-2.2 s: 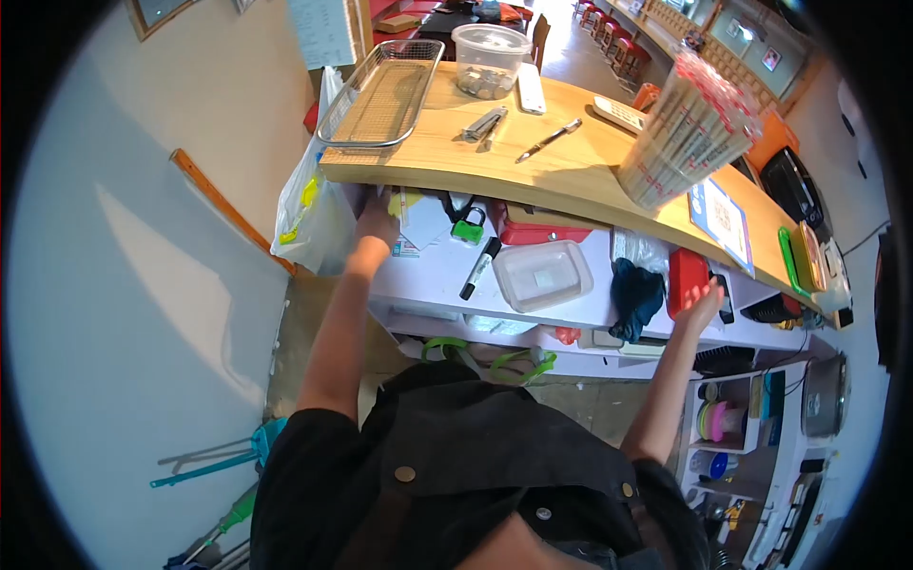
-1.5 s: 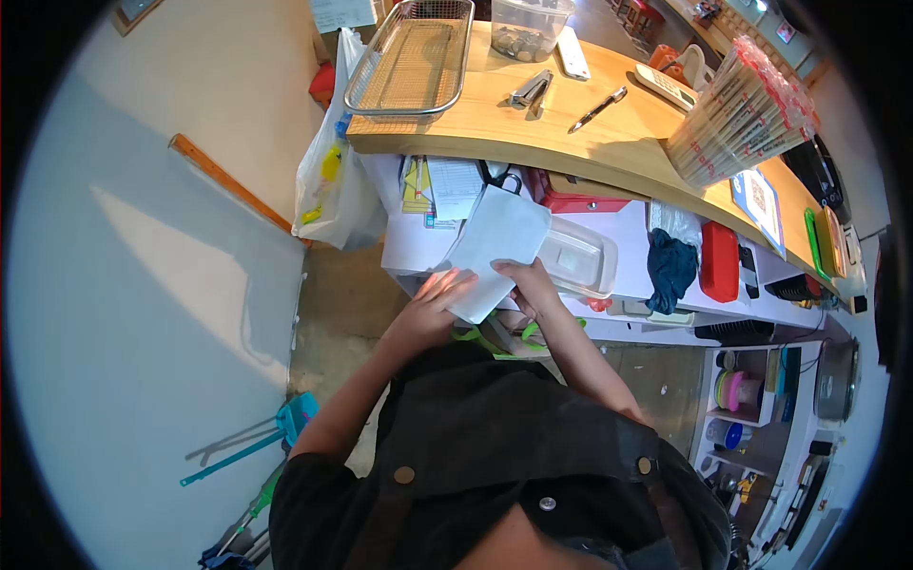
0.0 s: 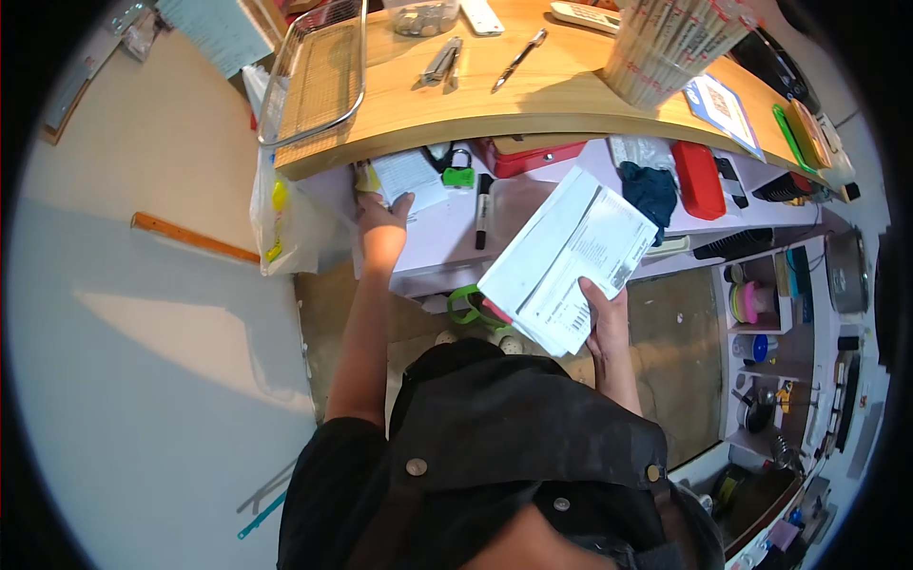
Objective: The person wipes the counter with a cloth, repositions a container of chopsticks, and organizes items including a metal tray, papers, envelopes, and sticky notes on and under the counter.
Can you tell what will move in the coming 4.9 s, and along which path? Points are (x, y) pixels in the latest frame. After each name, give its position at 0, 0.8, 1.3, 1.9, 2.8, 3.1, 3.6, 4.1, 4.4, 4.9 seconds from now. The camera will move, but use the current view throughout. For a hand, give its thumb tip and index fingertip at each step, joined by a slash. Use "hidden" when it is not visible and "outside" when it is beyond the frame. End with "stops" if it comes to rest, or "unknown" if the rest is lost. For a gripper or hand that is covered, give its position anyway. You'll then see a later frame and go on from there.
stack of white envelopes and papers: (568, 259) (510, 232) (416, 361) (206, 184) hidden hidden hidden hidden hidden hidden
white printed receipt pad: (408, 178) (516, 283) hidden hidden hidden hidden hidden hidden hidden hidden
wrapped pair of chopsticks: (369, 197) (369, 197) (369, 197) (369, 197) (369, 197) (369, 197) (401, 216) (439, 240) (466, 256) (632, 44)
left hand: (409, 201)/(380, 201) (507, 324)/(491, 279) (405, 382)/(407, 333) (209, 255)/(197, 241) (249, 245)/(258, 203) (296, 175)/(298, 175) (281, 163)/(291, 160) (267, 216)/(273, 194) (441, 265)/(449, 230) (702, 97)/(693, 93)
right hand: (582, 280)/(587, 259) (526, 280)/(522, 256) (453, 333)/(428, 333) (277, 173)/(278, 139) (316, 238)/(321, 224) (302, 254)/(308, 241) (352, 197)/(372, 187) (373, 195)/(382, 181) (496, 272)/(492, 263) (817, 134)/(810, 95)

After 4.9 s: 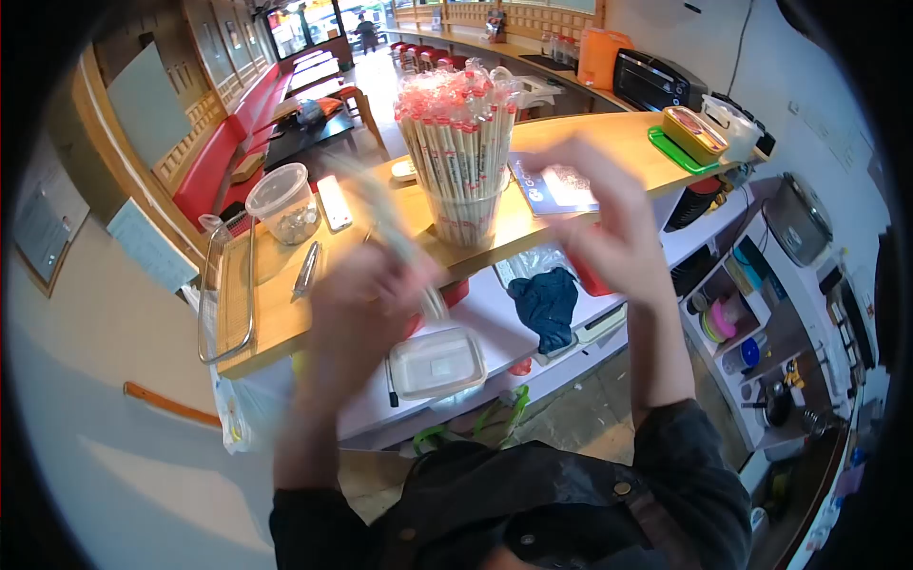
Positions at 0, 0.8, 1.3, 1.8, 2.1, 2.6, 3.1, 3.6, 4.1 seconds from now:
wrapped pair of chopsticks: (388, 228) (470, 53) hidden hidden hidden hidden hidden hidden hidden
black ballpoint pen: (367, 243) (367, 243) (367, 243) (367, 243) (367, 243) (439, 392) (318, 405) (438, 380) (508, 319)
left hand: (412, 270)/(408, 268) (472, 80)/(451, 62) (533, 50)/(496, 67) (333, 113)/(322, 94) (359, 252)/(350, 244) (424, 409)/(425, 396) (321, 402)/(333, 396) (441, 380)/(443, 378) (371, 379)/(355, 367)
right hand: (530, 214)/(516, 169) (477, 109)/(481, 107) (469, 118)/(467, 100) (530, 180)/(551, 132) (494, 306)/(493, 288) (458, 390)/(454, 377) (477, 374)/(470, 373) (468, 386)/(458, 389) (517, 331)/(521, 334)

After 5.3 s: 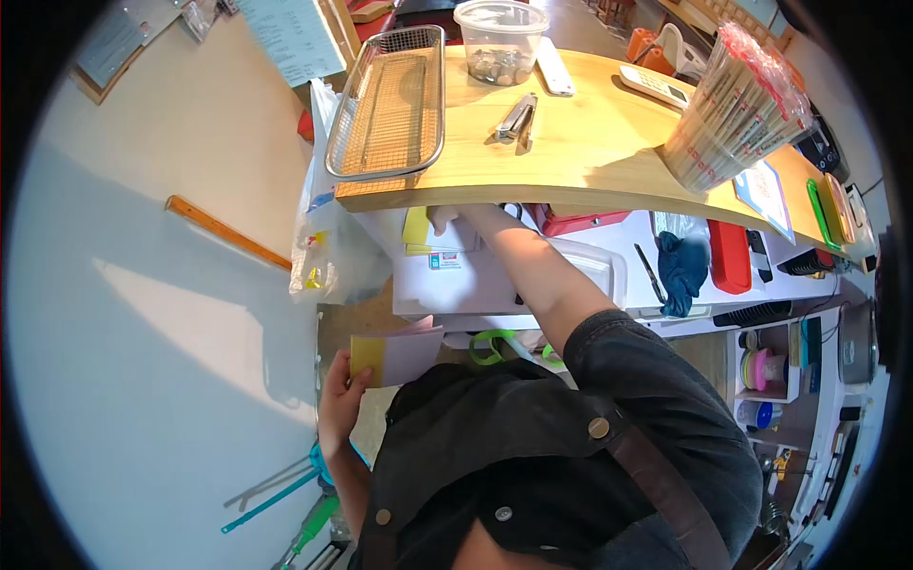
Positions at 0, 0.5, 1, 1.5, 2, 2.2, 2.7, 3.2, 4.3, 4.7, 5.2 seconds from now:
white notepads with yellow band: (395, 356) (419, 324) (484, 307) (378, 336) (361, 358) (362, 355) (382, 324) (424, 289) (452, 312) (473, 313) (468, 286)
yellow and white notepad: (432, 232) (432, 210) (496, 268) hidden hidden hidden hidden hidden hidden hidden hidden
thick stack of yellow notepads: hidden hidden hidden hidden hidden hidden (432, 228) (478, 226) (499, 280) (484, 267) (467, 269)
left hand: (369, 368)/(367, 352) (397, 339)/(393, 323) (462, 275)/(437, 255) (358, 331)/(376, 320) (345, 358)/(361, 347) (346, 355)/(361, 341) (364, 312)/(387, 309) (401, 279)/(428, 268) (452, 307)/(431, 279) (471, 301)/(424, 255) (480, 304)/(441, 261)
right hand: (439, 209)/(432, 193) (445, 212)/(438, 185) (497, 282)/(495, 267) (457, 173)/(445, 181) (449, 143)/(442, 150) (447, 144)/(443, 151) (445, 214)/(475, 217) (480, 229)/(509, 212) (498, 296)/(507, 260) (491, 303)/(489, 270) (469, 307)/(486, 257)

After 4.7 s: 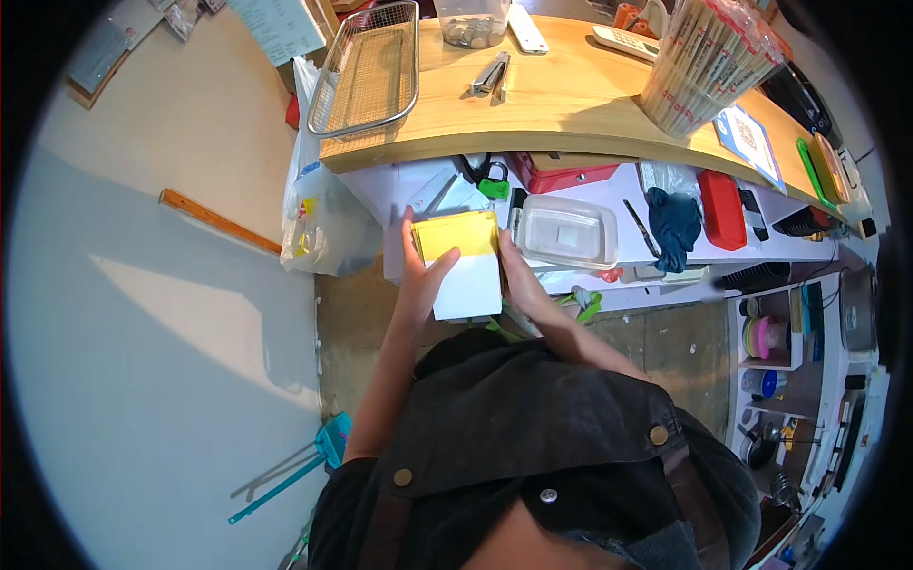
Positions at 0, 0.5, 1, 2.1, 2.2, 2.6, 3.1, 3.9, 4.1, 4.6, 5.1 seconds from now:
white notepads with yellow band: (461, 265) (454, 241) (372, 278) hidden hidden hidden hidden hidden hidden hidden hidden
thick stack of yellow notepads: (468, 218) (453, 223) (364, 251) hidden hidden hidden hidden hidden hidden hidden hidden
left hand: (457, 251)/(409, 211) (468, 258)/(426, 217) (390, 282)/(359, 248) (339, 175)/(331, 151) (349, 171)/(342, 149) (334, 176)/(334, 153) (345, 195)/(351, 170) (448, 491)/(454, 478) (446, 513)/(454, 502) (418, 555)/(423, 546) (423, 532)/(428, 520)
right hand: (477, 252)/(475, 223) (457, 261)/(471, 211) (398, 272)/(393, 218) (339, 267)/(331, 265) (336, 272)/(327, 269) (336, 273)/(324, 266) (366, 287)/(348, 262) (575, 511)/(578, 505) (568, 532)/(571, 528) (534, 549)/(537, 542) (547, 517)/(551, 509)

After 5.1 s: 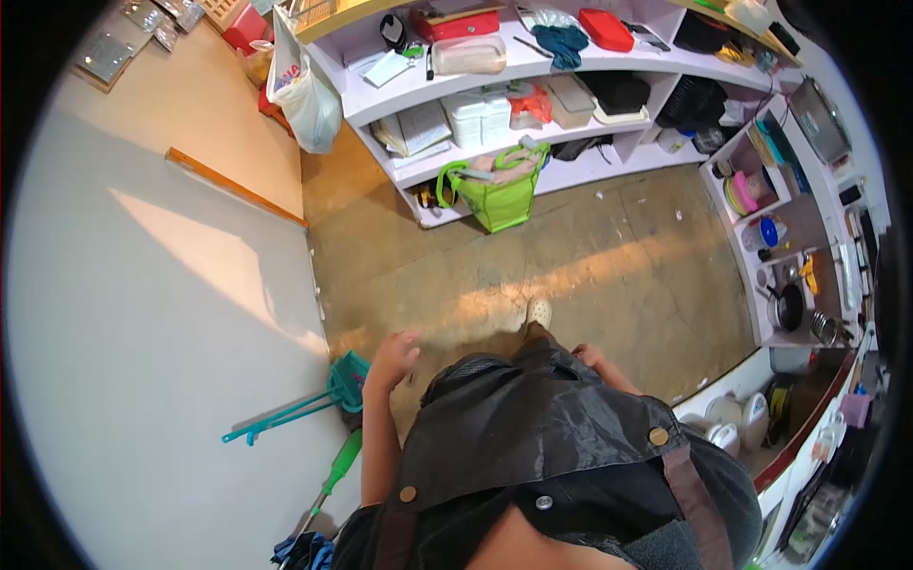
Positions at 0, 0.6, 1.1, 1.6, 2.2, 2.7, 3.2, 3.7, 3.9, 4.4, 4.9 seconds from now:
thin plastic folder: hidden hidden hidden hidden hidden hidden (436, 139) (432, 130) (443, 127) (449, 127) (455, 131)
left hand: (414, 351)/(417, 335) (436, 168)/(425, 161) unknown
right hand: (570, 356)/(572, 351) (593, 249)/(593, 249) (551, 234)/(554, 236) (551, 215)/(554, 218) (453, 150)/(456, 152) (419, 138)/(423, 139) (444, 139)/(438, 129) (455, 136)/(435, 123) (473, 136)/(453, 126) (476, 140)/(458, 128) (482, 138)/(464, 128)

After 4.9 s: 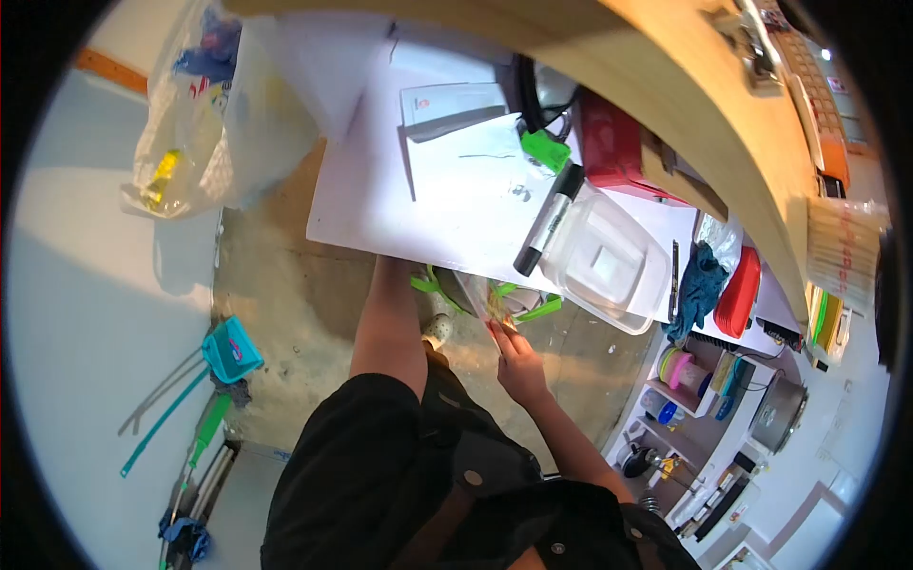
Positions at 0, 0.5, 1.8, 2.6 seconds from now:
thin plastic folder: (481, 302) (481, 294) (472, 302) (564, 388)
right hand: (504, 354)/(494, 322) (509, 346)/(500, 314) (496, 355)/(490, 320) (587, 418)/(581, 394)

